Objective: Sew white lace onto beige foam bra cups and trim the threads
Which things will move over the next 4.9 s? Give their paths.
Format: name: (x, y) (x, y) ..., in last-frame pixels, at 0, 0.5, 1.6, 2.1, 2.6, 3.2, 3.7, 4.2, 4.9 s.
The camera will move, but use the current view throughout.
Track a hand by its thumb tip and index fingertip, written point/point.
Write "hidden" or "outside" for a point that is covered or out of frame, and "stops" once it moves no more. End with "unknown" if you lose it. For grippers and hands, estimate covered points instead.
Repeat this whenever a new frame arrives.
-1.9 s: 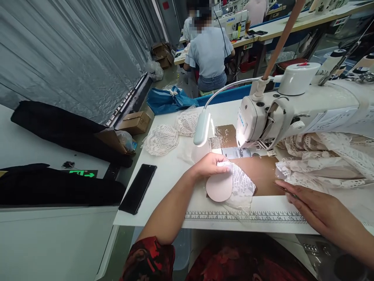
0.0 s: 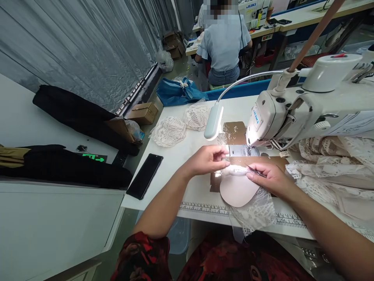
beige foam bra cup with white lace: (244, 191) (238, 196) hidden (274, 203) stops
beige foam bra cup with white lace: (208, 144) (208, 144) (216, 154) (221, 175) (220, 177) (227, 181) (225, 177) (228, 182) (229, 187)
small black thread snips: (257, 172) (254, 175) hidden (247, 169) (246, 177) (250, 165) (249, 165) (246, 166) (246, 170)
left hand: (230, 167)/(230, 160) (241, 176)/(236, 178) (219, 153)/(221, 143) (229, 154)/(226, 157) (222, 167)/(225, 157) (237, 171)/(237, 168) (236, 164)/(237, 164) (241, 172)/(239, 174) (239, 171)/(237, 170)

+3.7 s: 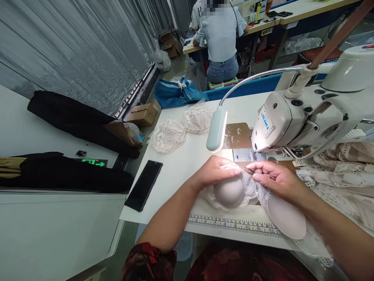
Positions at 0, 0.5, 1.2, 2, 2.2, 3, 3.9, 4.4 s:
beige foam bra cup with white lace: (231, 190) (235, 195) (237, 200) (239, 190) (238, 190) (248, 181) (245, 163) (238, 162)
small black thread snips: (257, 173) (254, 174) (254, 178) (265, 186) (264, 191) (278, 173) (265, 178) (268, 179)
left hand: (243, 173)/(243, 173) (250, 182)/(247, 183) (246, 180)/(244, 179) (224, 171)/(229, 178) (224, 171)/(228, 178) (253, 191)/(251, 176) (247, 170)/(251, 155) (235, 189)/(236, 185)
right hand: (252, 174)/(246, 169) (248, 175)/(245, 176) (244, 181)/(246, 179) (256, 179)/(255, 184) (259, 182)/(254, 186) (267, 173)/(272, 177) (271, 175)/(257, 168) (272, 178)/(257, 167)

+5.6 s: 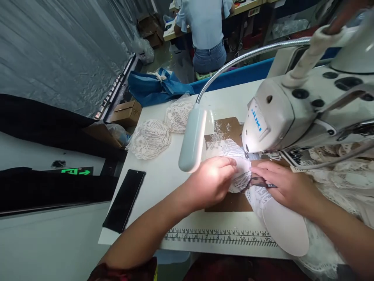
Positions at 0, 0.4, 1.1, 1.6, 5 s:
beige foam bra cup with white lace: (282, 223) (282, 223) (282, 223) (282, 223) (167, 171)
beige foam bra cup with white lace: (233, 164) (232, 164) (229, 156) (219, 170) (195, 174)
small black thread snips: (263, 183) (260, 188) (261, 181) (291, 205) (296, 215)
left hand: (233, 175)/(242, 175) (245, 174)/(248, 167) (238, 164)/(242, 155) (223, 167)/(225, 163) (164, 149)/(161, 144)
right hand: (270, 181)/(250, 169) (272, 187)/(248, 173) (266, 179)/(246, 164) (283, 199)/(275, 195) outside

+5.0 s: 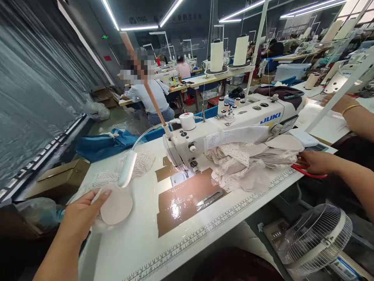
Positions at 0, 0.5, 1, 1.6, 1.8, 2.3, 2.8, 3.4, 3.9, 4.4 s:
beige foam bra cup with white lace: (115, 207) (119, 205) (124, 226) (146, 249) (146, 250) (145, 254) (146, 258) (146, 261) (147, 258) (150, 259)
scissors with red and yellow handles: (299, 167) hidden hidden (163, 223) (165, 221) (167, 221) (166, 220) (164, 220) (178, 210) (169, 225)
left hand: (114, 191)/(111, 189) (118, 191)/(113, 190) (119, 209)/(125, 211) (128, 231)/(141, 221) (128, 230)/(141, 222) (128, 233)/(141, 226) (127, 234)/(140, 229) (129, 237)/(139, 234) (132, 233)/(143, 227) (140, 234)/(151, 232)

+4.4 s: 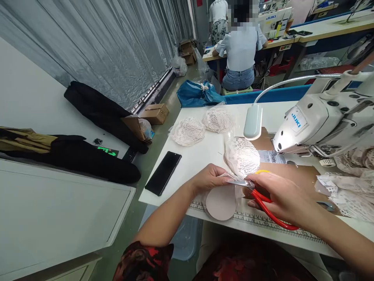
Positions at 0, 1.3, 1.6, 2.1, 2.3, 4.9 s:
beige foam bra cup with white lace: (223, 201) hidden (214, 181) (209, 191) (199, 187) outside
beige foam bra cup with white lace: (242, 156) (242, 156) (242, 156) (239, 158) (235, 160) outside
small black thread snips: (326, 207) (326, 207) (326, 207) hidden hidden (320, 200)
scissors with red and yellow handles: (256, 191) outside outside hidden hidden hidden
right hand: (250, 199)/(251, 192) outside outside (251, 161)/(250, 157) (242, 161)/(248, 165) (329, 205)/(310, 198)

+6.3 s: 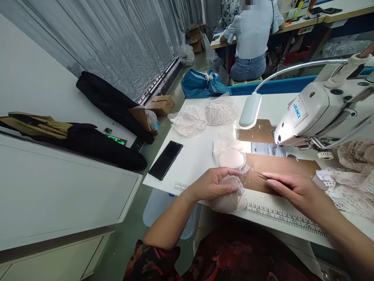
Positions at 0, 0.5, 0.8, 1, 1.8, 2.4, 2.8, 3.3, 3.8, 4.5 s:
beige foam bra cup with white lace: (231, 158) (231, 158) (214, 151) (206, 146) stops
beige foam bra cup with white lace: (228, 195) (274, 220) (280, 207) (285, 196) (288, 227) (278, 211) (278, 209) (281, 193) (286, 199) (268, 207)
small black thread snips: (270, 180) (334, 195) stops
left hand: (240, 189)/(242, 177) (261, 179)/(262, 173) (215, 164)/(218, 156) (250, 203)/(256, 170) (275, 233)/(281, 205) (276, 212)/(274, 200) (278, 218)/(272, 184) (253, 189)/(264, 180) (260, 229)/(255, 219) (273, 205)/(267, 197)
right hand: (271, 183)/(262, 176) (281, 222)/(270, 214) unknown

